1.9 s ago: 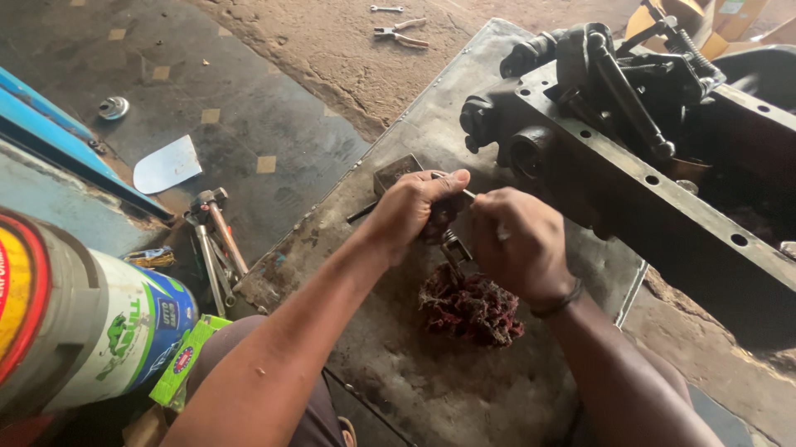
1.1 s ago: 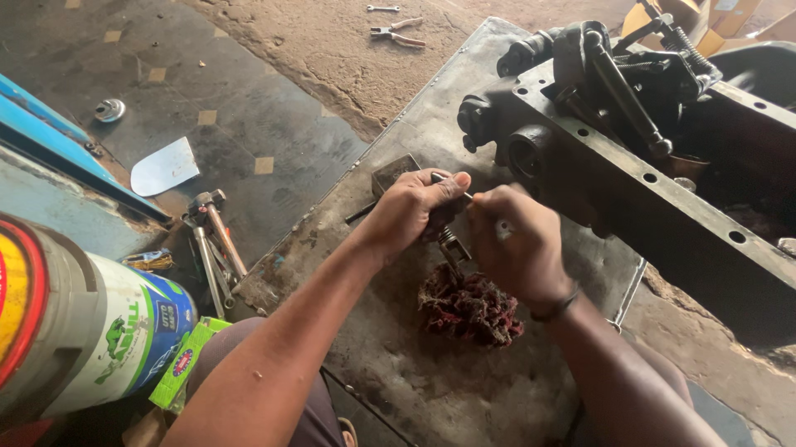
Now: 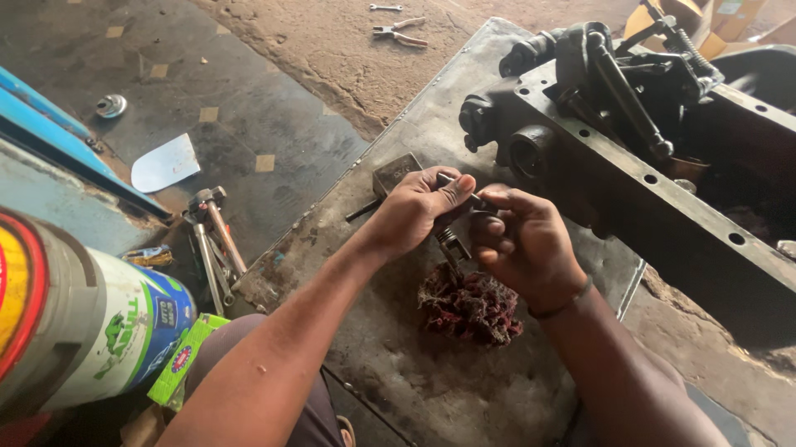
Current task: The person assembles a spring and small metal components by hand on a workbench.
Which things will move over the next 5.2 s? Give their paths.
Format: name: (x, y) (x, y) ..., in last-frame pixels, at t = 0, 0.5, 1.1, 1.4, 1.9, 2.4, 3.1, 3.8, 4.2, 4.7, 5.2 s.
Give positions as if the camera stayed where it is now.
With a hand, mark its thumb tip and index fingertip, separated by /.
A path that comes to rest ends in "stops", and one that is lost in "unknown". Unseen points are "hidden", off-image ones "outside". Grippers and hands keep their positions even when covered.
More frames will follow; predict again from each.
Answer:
left hand: (469, 177)/(473, 199) (469, 179)/(474, 198) (461, 172)/(464, 199) (468, 184)/(471, 197) (454, 165)/(452, 221) (460, 176)/(463, 205) (473, 174)/(478, 197) (466, 165)/(457, 200) (464, 164)/(464, 196) (466, 167)/(466, 196) (462, 168)/(473, 188)
right hand: (495, 188)/(490, 196) (491, 191)/(489, 195) (477, 207)/(482, 205) (493, 189)/(490, 191) (491, 194)/(483, 192) (484, 200)/(476, 197) (498, 186)/(498, 187) (480, 201)/(482, 199) (476, 201)/(477, 197) (483, 192)/(479, 194) (500, 185)/(493, 182)

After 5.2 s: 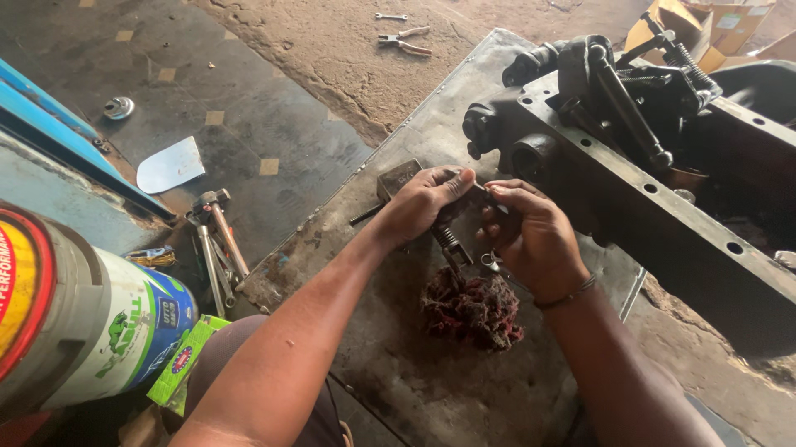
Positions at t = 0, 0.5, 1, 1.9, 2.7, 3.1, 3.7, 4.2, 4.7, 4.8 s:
right hand: (503, 190)/(496, 187) (491, 193)/(485, 191) (492, 194)/(490, 195) (493, 195)/(492, 200) (480, 199)/(488, 201) (485, 200)/(486, 203) (487, 197)/(486, 199) (491, 191)/(491, 196) (493, 188)/(492, 194) (483, 200)/(485, 200)

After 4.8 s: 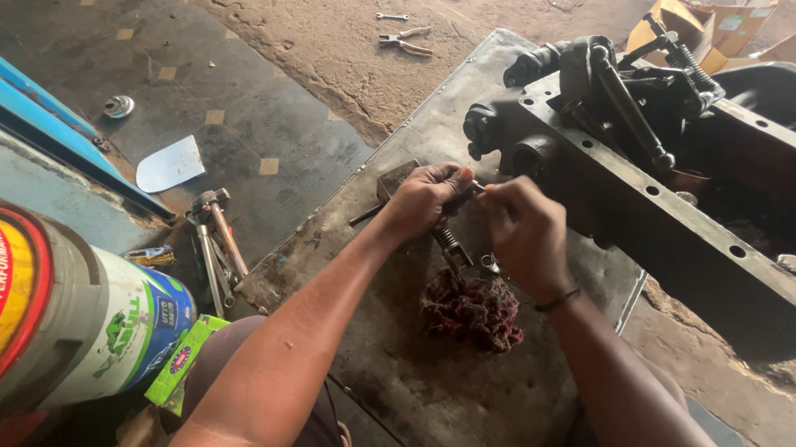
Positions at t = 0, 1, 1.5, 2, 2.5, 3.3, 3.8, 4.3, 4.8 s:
left hand: (469, 172)/(479, 185) (455, 159)/(460, 178) (465, 166)/(467, 186) (465, 159)/(467, 183) (460, 164)/(466, 180) (460, 158)/(459, 184) (469, 164)/(470, 186) stops
right hand: (488, 198)/(490, 198) (521, 185)/(517, 195) (544, 427)/(550, 427) (556, 433)/(561, 432) (559, 422)/(564, 422) (576, 431)/(583, 430) (578, 414)/(585, 411) (573, 402)/(582, 396) (519, 192)/(534, 184)

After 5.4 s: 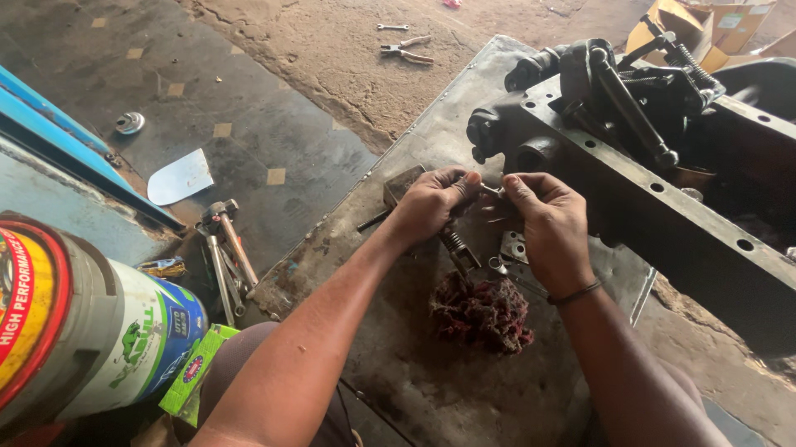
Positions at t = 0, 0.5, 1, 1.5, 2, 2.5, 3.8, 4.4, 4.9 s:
left hand: (477, 175)/(487, 189) (475, 174)/(481, 194) (471, 172)/(481, 194) (474, 178)/(483, 195) (474, 179)/(480, 195) (471, 177)/(476, 198) (473, 182)/(478, 198) (470, 169)/(473, 197) (472, 172)/(472, 201)
right hand: (512, 180)/(501, 183) (493, 200)/(493, 191) (492, 199)/(496, 196) (491, 202)/(496, 201) (501, 194)/(497, 199) (501, 188)/(498, 194) (498, 191)/(492, 195) stops

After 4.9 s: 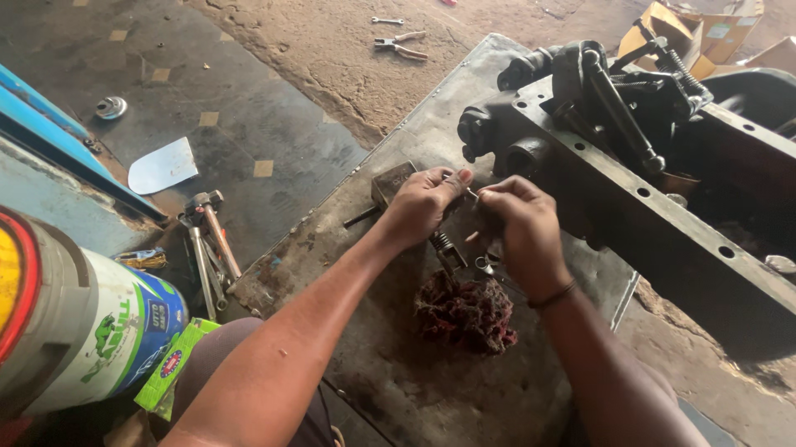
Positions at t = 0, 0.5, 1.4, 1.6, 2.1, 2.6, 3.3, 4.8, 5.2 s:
right hand: (487, 197)/(481, 199) (488, 190)/(484, 194) (489, 192)/(485, 194) (493, 195)/(488, 200) (491, 198)/(488, 197) (480, 204)/(481, 203) (491, 192)/(483, 197) (472, 204)/(478, 207) (475, 203)/(480, 204)

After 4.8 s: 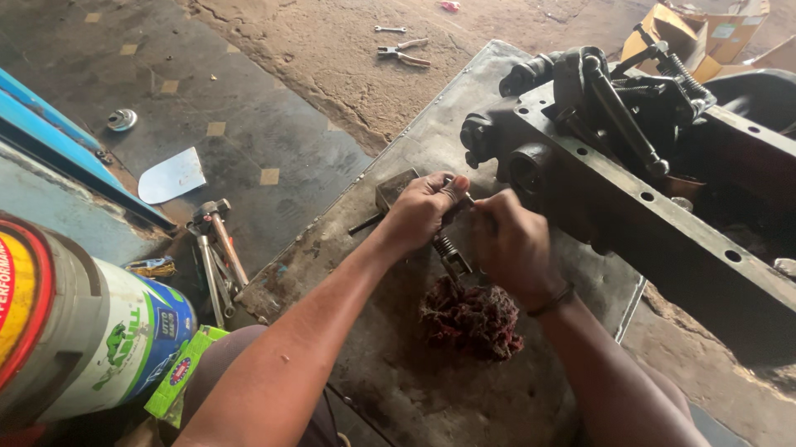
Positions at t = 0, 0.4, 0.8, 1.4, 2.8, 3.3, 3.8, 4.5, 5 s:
left hand: (460, 181)/(468, 193) (461, 179)/(467, 196) (461, 177)/(470, 197) (467, 178)/(473, 203) (462, 179)/(469, 202) (461, 184)/(470, 203) (448, 180)/(461, 199) (466, 191)/(471, 194) (460, 206)/(472, 198)
right hand: (472, 211)/(479, 213) (476, 210)/(480, 211) (494, 199)/(491, 197) (464, 214)/(471, 214) (485, 204)/(484, 202) (493, 201)/(486, 205) (514, 188)/(500, 189) (498, 195)/(492, 190) (509, 183)/(501, 182)

